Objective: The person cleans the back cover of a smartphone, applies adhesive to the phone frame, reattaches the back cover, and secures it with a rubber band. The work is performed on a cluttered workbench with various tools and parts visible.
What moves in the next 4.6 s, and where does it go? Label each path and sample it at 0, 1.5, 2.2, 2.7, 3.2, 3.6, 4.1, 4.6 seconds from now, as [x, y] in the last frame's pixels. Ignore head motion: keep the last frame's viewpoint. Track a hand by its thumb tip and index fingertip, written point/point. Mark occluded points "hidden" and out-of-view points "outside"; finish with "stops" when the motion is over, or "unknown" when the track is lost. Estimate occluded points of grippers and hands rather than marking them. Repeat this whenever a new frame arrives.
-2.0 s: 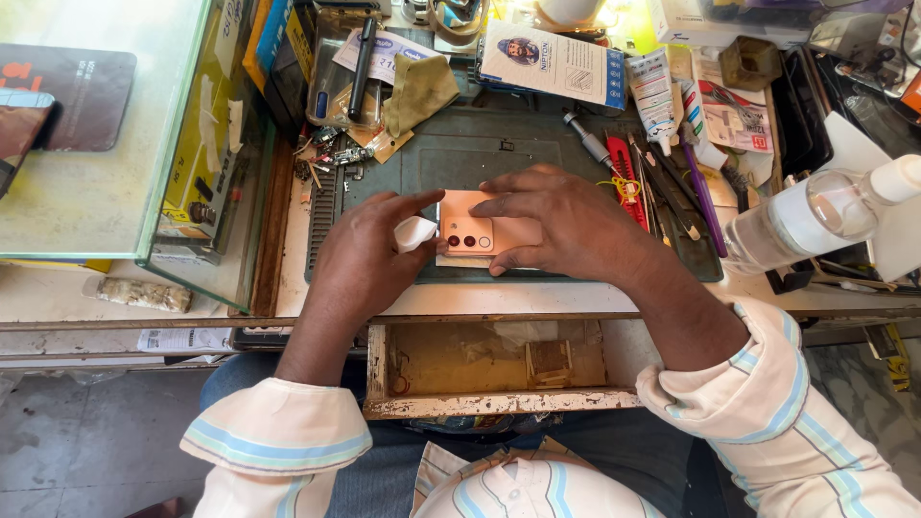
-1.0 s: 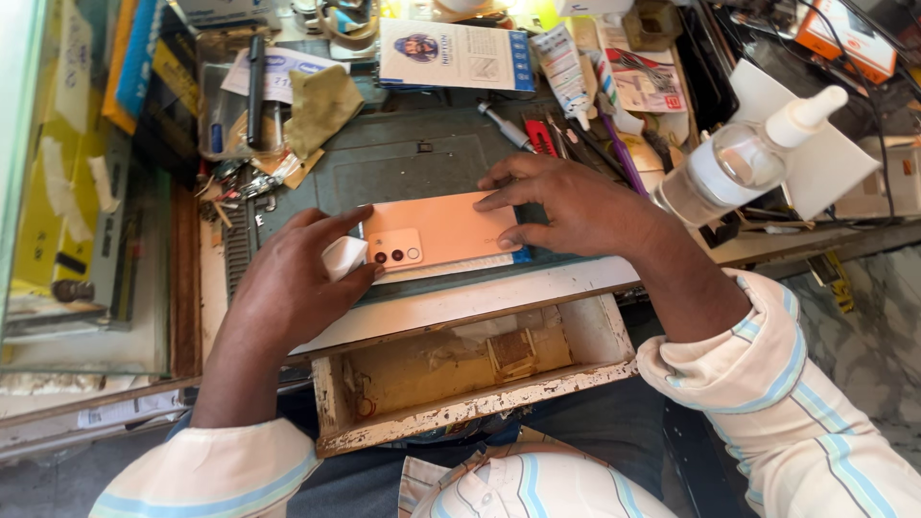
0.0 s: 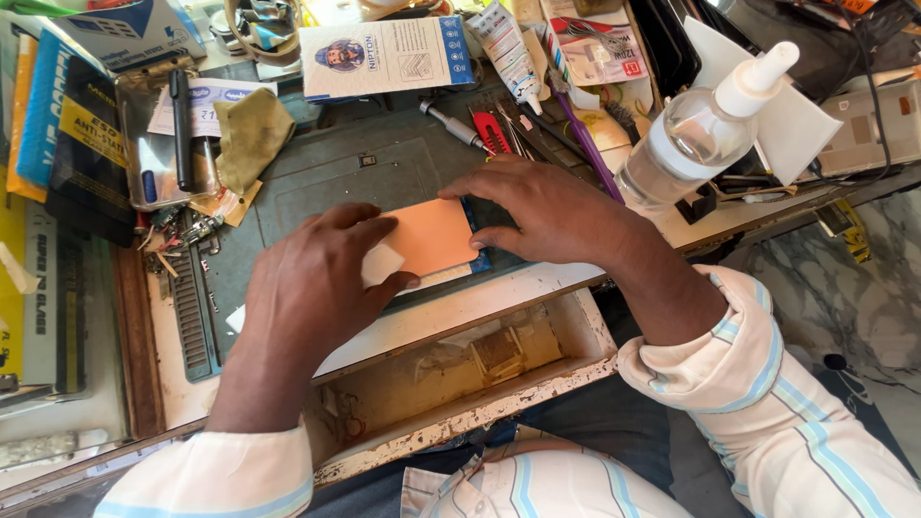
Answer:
peach phone back cover: [410, 242] [427, 233] [422, 235] [410, 239] [411, 240] [408, 243] [393, 253] [388, 254]
white tissue: [380, 263] [397, 252] [401, 258] [403, 265] [399, 267] [390, 264] [353, 267] [324, 282]
left hand: [405, 280]/[391, 222] [427, 268]/[409, 217] [431, 274]/[408, 216] [431, 273]/[407, 217] [426, 273]/[407, 215] [413, 272]/[401, 219] [382, 290]/[359, 227] [350, 312]/[331, 246]
right hand: [476, 249]/[448, 192] [472, 253]/[456, 223] [474, 242]/[441, 199] [469, 256]/[448, 213] [471, 252]/[449, 214] [457, 266]/[448, 218] [449, 269]/[431, 229] [452, 285]/[421, 221]

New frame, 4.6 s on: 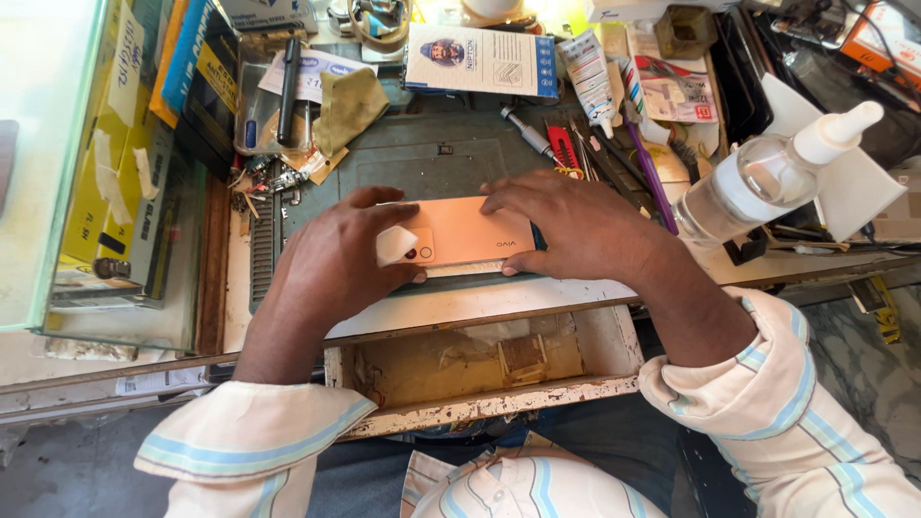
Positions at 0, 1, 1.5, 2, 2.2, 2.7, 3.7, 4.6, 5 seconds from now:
peach phone back cover: [458, 232] [467, 105] [395, 126] [406, 136] [414, 135] [518, 60] [539, 92] [582, 43] [508, 39]
white tissue: [396, 245] [268, 233] [357, 174] [383, 177] [396, 184] [506, 123] [515, 134] [553, 92] [498, 77]
left hand: [414, 276]/[409, 214] [240, 197]/[243, 152] [247, 111]/[291, 84] [360, 125]/[366, 101] [370, 117]/[376, 89] [509, 285]/[488, 201] [486, 254]/[488, 211] [449, 257]/[446, 208] [443, 259]/[418, 192]
right hand: [509, 272]/[492, 209] [517, 183]/[516, 104] [453, 216]/[453, 134] [454, 166]/[450, 99] [450, 150]/[436, 123] [550, 73]/[548, 47] [567, 106]/[564, 80] [603, 43]/[603, 14] [532, 37]/[527, 10]

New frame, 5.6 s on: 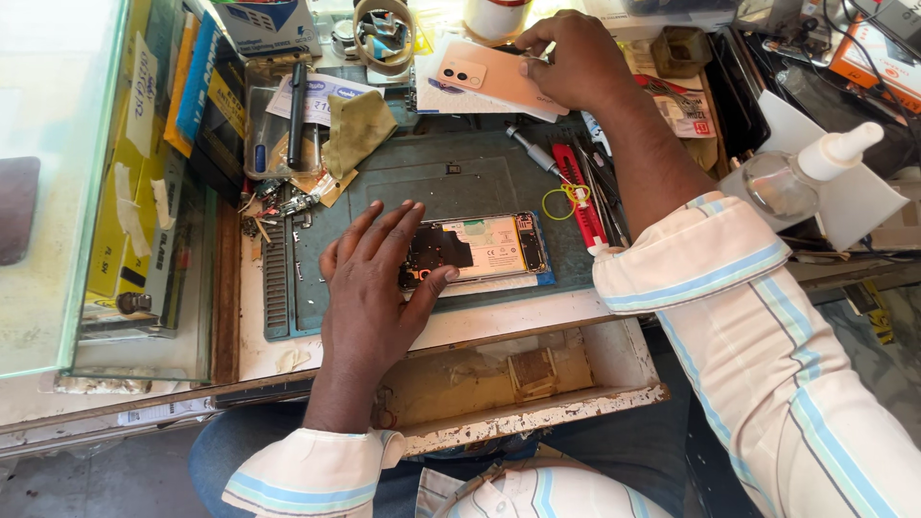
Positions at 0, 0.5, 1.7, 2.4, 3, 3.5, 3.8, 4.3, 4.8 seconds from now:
white adhesive tube: [613, 104] [618, 91] [554, 414] [434, 437] [433, 425] [436, 437] [450, 417] [511, 451] [519, 431]
open smartphone body: [471, 248] [471, 248] [471, 248] [453, 255] [467, 251] stops
left hand: [451, 273]/[415, 206] [437, 261]/[414, 203] [528, 442]/[527, 346] [465, 398]/[443, 363] [466, 392]/[443, 360] [464, 394]/[445, 362] [469, 392]/[453, 361] [516, 456]/[496, 384] [491, 438]/[479, 390]
right hand: [523, 66]/[522, 41] [621, 147]/[613, 128] [553, 440]/[556, 383] [461, 321]/[439, 247] [500, 294]/[482, 241] [494, 314]/[484, 233] [494, 316]/[489, 231] [502, 463]/[481, 380] [534, 414]/[521, 386]

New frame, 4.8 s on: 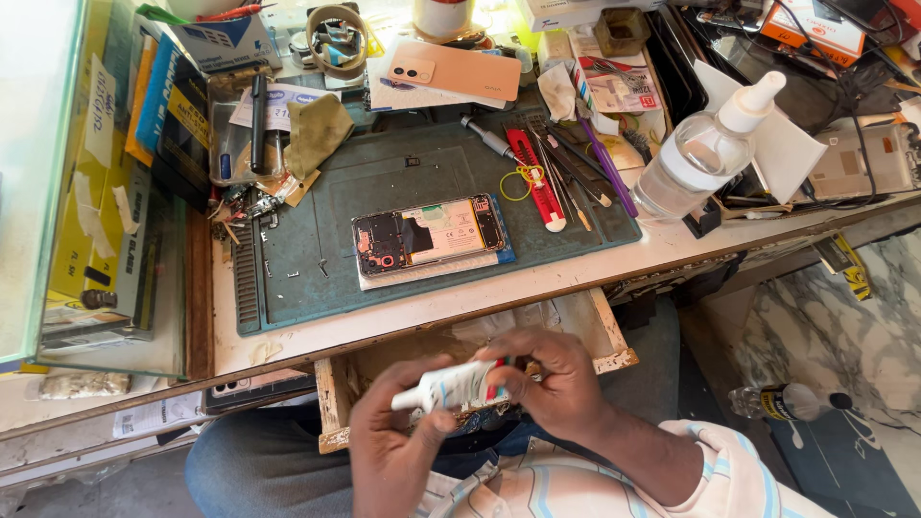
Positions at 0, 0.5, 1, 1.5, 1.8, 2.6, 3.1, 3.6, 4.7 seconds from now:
white adhesive tube: [460, 386] [474, 373] [490, 355] [572, 240] [551, 206] [535, 204] [519, 226] [518, 227] [537, 221]
left hand: [454, 408]/[443, 366] [441, 387]/[426, 385] [430, 364]/[411, 386] [413, 299]/[403, 306] [459, 284]/[460, 255] [466, 296]/[462, 258] [471, 298]/[455, 259] stops
right hand: [497, 384]/[486, 360] [504, 386]/[489, 349] [507, 373]/[506, 341] [580, 260]/[591, 231] [561, 223]/[569, 193] [540, 208]/[546, 188] [518, 231]/[523, 208] [515, 235]/[520, 212] [533, 224]/[538, 201]

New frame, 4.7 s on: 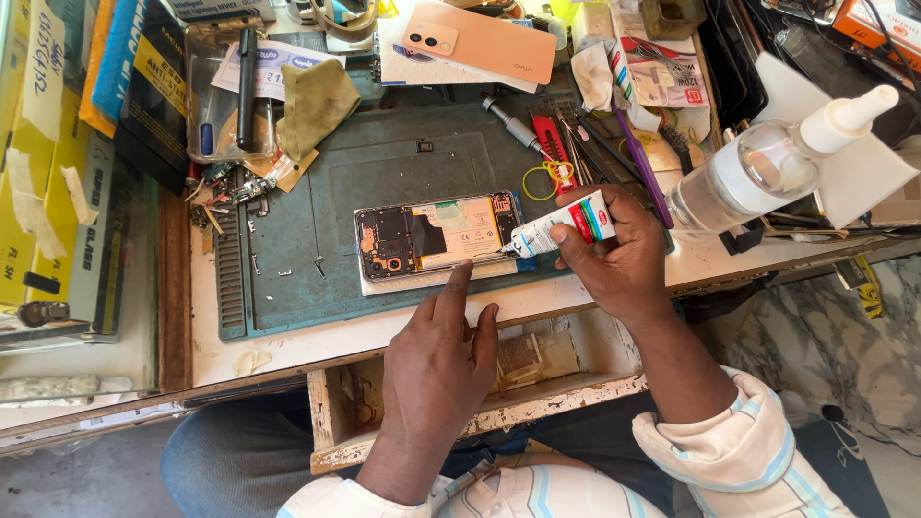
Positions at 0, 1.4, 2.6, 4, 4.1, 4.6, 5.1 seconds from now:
white adhesive tube: [561, 227] [565, 205] [566, 206] [568, 207] [568, 205] [565, 205] [529, 220]
left hand: [489, 311]/[459, 264] [514, 314]/[495, 252] [520, 323]/[503, 247] [521, 334]/[489, 239] [520, 333]/[488, 239] [495, 339]/[464, 271] [469, 324]/[426, 254]
right hand: [557, 230]/[564, 204] [570, 210]/[580, 181] [572, 212]/[581, 185] [574, 212]/[583, 184] [574, 212]/[582, 185] [572, 212]/[581, 184] [528, 224]/[535, 194]

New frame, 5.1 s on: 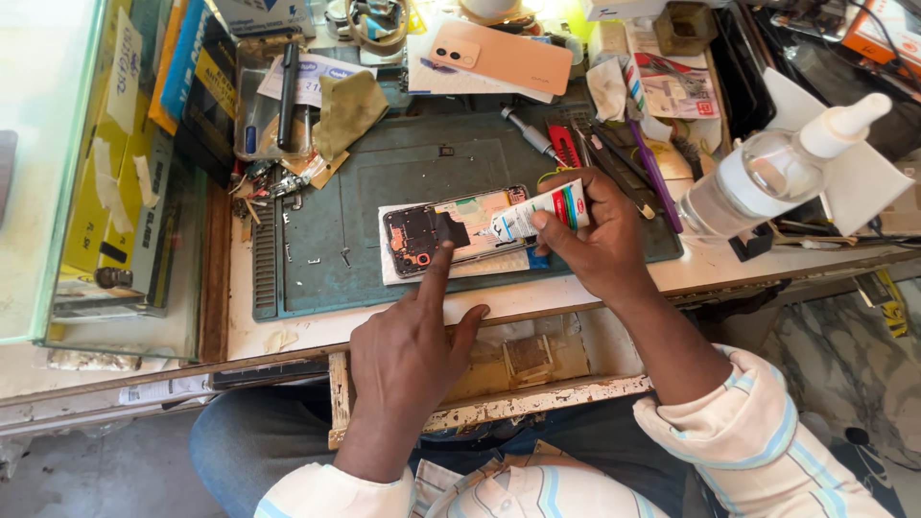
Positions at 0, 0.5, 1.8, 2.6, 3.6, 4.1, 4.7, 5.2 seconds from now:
white adhesive tube: [538, 214] [523, 226] [531, 226] [540, 211] [550, 206] [552, 204] [549, 228] [532, 248]
left hand: [479, 310]/[441, 242] [473, 311]/[447, 257] [471, 312]/[446, 258] [477, 314]/[457, 251] [474, 311]/[443, 225] [480, 309]/[452, 247] [419, 264]/[421, 232] [434, 269]/[448, 256]
right hand: [537, 217]/[545, 190] [519, 233]/[526, 204] [526, 230]/[531, 204] [540, 213]/[550, 187] [551, 208]/[562, 187] [553, 208]/[564, 186] [557, 240]/[567, 211] [540, 256]/[551, 226]

